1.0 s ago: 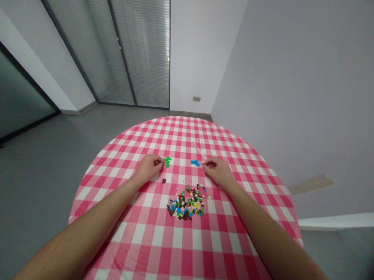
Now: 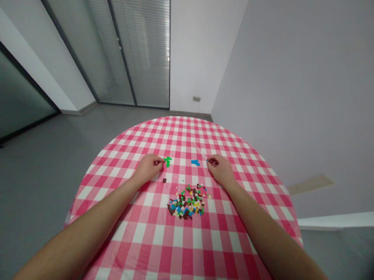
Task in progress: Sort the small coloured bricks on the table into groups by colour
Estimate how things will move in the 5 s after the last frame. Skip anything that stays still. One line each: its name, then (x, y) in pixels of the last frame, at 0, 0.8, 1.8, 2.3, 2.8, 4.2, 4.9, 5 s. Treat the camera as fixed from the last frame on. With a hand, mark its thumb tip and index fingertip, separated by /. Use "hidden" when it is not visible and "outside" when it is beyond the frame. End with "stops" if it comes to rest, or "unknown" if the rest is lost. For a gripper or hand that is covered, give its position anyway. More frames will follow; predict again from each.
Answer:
pile of mixed coloured bricks: (188, 203) (188, 203) (188, 203) (188, 203) (188, 203) (186, 213) stops
small blue brick: (207, 160) (203, 162) (199, 161) (199, 161) (198, 161) hidden hidden hidden
left hand: (161, 163)/(166, 163) (161, 163)/(165, 164) (161, 164)/(165, 164) (162, 163)/(166, 165) (170, 194)/(168, 195) (167, 219)/(164, 210) (168, 210)/(165, 204) (166, 205)/(161, 200)
right hand: (209, 163)/(207, 161) (207, 165)/(203, 163) (206, 164)/(198, 160) (206, 164)/(199, 160) (201, 184)/(197, 186) (208, 195)/(203, 191) (190, 242)/(182, 188) (184, 240)/(179, 190)

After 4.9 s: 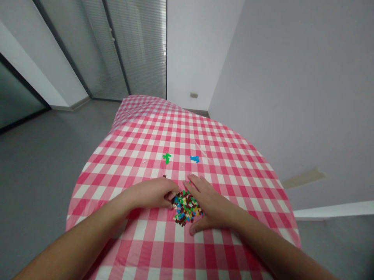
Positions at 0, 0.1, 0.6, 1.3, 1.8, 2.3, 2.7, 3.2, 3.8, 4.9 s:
pile of mixed coloured bricks: (186, 208) (185, 208) (178, 202) (184, 198) stops
group of green bricks: (167, 158) (167, 158) (167, 158) (167, 159) (169, 149) stops
group of blue bricks: (195, 159) (195, 159) (195, 159) (195, 159) (195, 159) (195, 157) (195, 152) stops
group of brown bricks: (165, 177) (165, 177) (164, 177) (161, 173) (161, 172) (164, 169) (164, 168) (164, 169) (168, 169) (168, 169)
left hand: (169, 206)/(166, 201) (166, 201)/(162, 196) (164, 182)/(164, 176) (166, 177)/(168, 178) (169, 175)/(170, 176) (172, 170)/(174, 170) (172, 169)/(174, 169) (171, 170)/(173, 170) (167, 163)/(171, 163) (182, 174)/(184, 175)
right hand: (191, 236)/(182, 184) (185, 235)/(179, 186) (172, 208)/(169, 195) (161, 161)/(159, 155) (162, 151)/(163, 143) (188, 159)/(189, 149) (189, 153)/(191, 145) (187, 147)/(190, 142) (189, 181)/(185, 183) (185, 172)/(183, 176)

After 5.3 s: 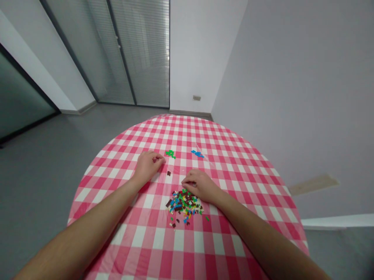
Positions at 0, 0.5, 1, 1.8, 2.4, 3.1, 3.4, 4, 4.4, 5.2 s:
small green brick: hidden hidden hidden hidden (184, 177) (182, 175) (165, 159) (162, 162) (168, 161) (170, 159)
left hand: (164, 159)/(164, 161) (159, 161)/(163, 161) (161, 164)/(169, 162) (177, 173)/(179, 173) (183, 177)/(183, 177) (181, 174)/(183, 176) (165, 160)/(166, 163) (159, 162)/(162, 163) (161, 166)/(168, 162) (163, 166)/(170, 163)
right hand: (183, 184)/(182, 188) (185, 182)/(184, 188) (185, 182)/(185, 188) (187, 176)/(186, 178) (185, 175)/(185, 181) (186, 178)/(180, 177) (190, 173)/(185, 171) stops

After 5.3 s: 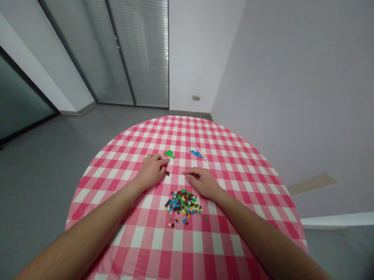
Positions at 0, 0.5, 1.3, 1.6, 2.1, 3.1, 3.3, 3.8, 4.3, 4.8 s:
small green brick: hidden hidden hidden (183, 190) (182, 190) (183, 184) (183, 184) (184, 183) (162, 160) (161, 160)
left hand: (162, 166)/(169, 162) (163, 166)/(170, 161) (163, 166)/(169, 161) (167, 170)/(172, 171) (170, 178)/(178, 182) (182, 184)/(183, 185) (180, 184)/(183, 186) (185, 185)/(184, 186) (162, 158)/(162, 160) (157, 159)/(160, 159)
right hand: (189, 176)/(182, 173) (189, 176)/(182, 174) (185, 185)/(179, 186) (187, 189)/(182, 192) (183, 190)/(180, 192) (188, 184)/(183, 182) (188, 183)/(184, 182) (187, 184)/(184, 182) (187, 181)/(185, 180) (186, 181)/(183, 178)

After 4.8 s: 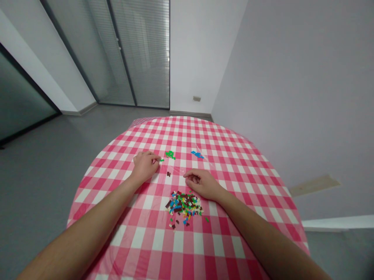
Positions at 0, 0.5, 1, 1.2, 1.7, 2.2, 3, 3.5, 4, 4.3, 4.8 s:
small green brick: (162, 161) (166, 160) (167, 159) (168, 159) (169, 158) (169, 158) hidden hidden hidden hidden hidden
long brown brick: hidden hidden (168, 205) (168, 205) (168, 205) (168, 205) (168, 205) (168, 203) (167, 199) (167, 189) (163, 172)
left hand: (158, 160)/(161, 159) (164, 160)/(165, 160) (163, 164)/(167, 163) (163, 165)/(168, 162) (162, 165)/(170, 163) (169, 182)/(177, 184) (165, 181)/(171, 184) (169, 212)/(173, 205) (163, 204)/(168, 202) (167, 191)/(169, 192) (165, 173)/(160, 173)
right hand: (187, 182)/(184, 179) (187, 181)/(184, 180) (188, 182)/(184, 180) (187, 182)/(184, 180) (187, 182)/(183, 182) (185, 200)/(182, 198) (187, 198)/(183, 202) (187, 190)/(183, 194) stops

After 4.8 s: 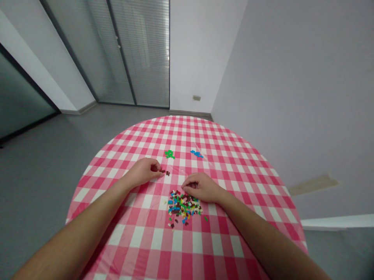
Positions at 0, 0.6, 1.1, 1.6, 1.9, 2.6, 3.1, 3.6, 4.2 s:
small brown brick: hidden hidden hidden hidden hidden (185, 194) (182, 184) (180, 182) (163, 170)
left hand: (164, 172)/(159, 173) (164, 176)/(163, 179) (173, 178)/(173, 173) (171, 176)/(173, 174) (172, 173)/(173, 172) (173, 176)/(174, 179) (183, 186)/(184, 186) (178, 180)/(179, 181) (160, 169)/(162, 172)
right hand: (185, 188)/(182, 192) (186, 188)/(182, 192) (186, 189)/(181, 191) (186, 199)/(183, 200) (187, 199)/(184, 201) (189, 195)/(184, 197) (182, 186)/(189, 180) (184, 183)/(188, 181) (194, 196)/(185, 196)

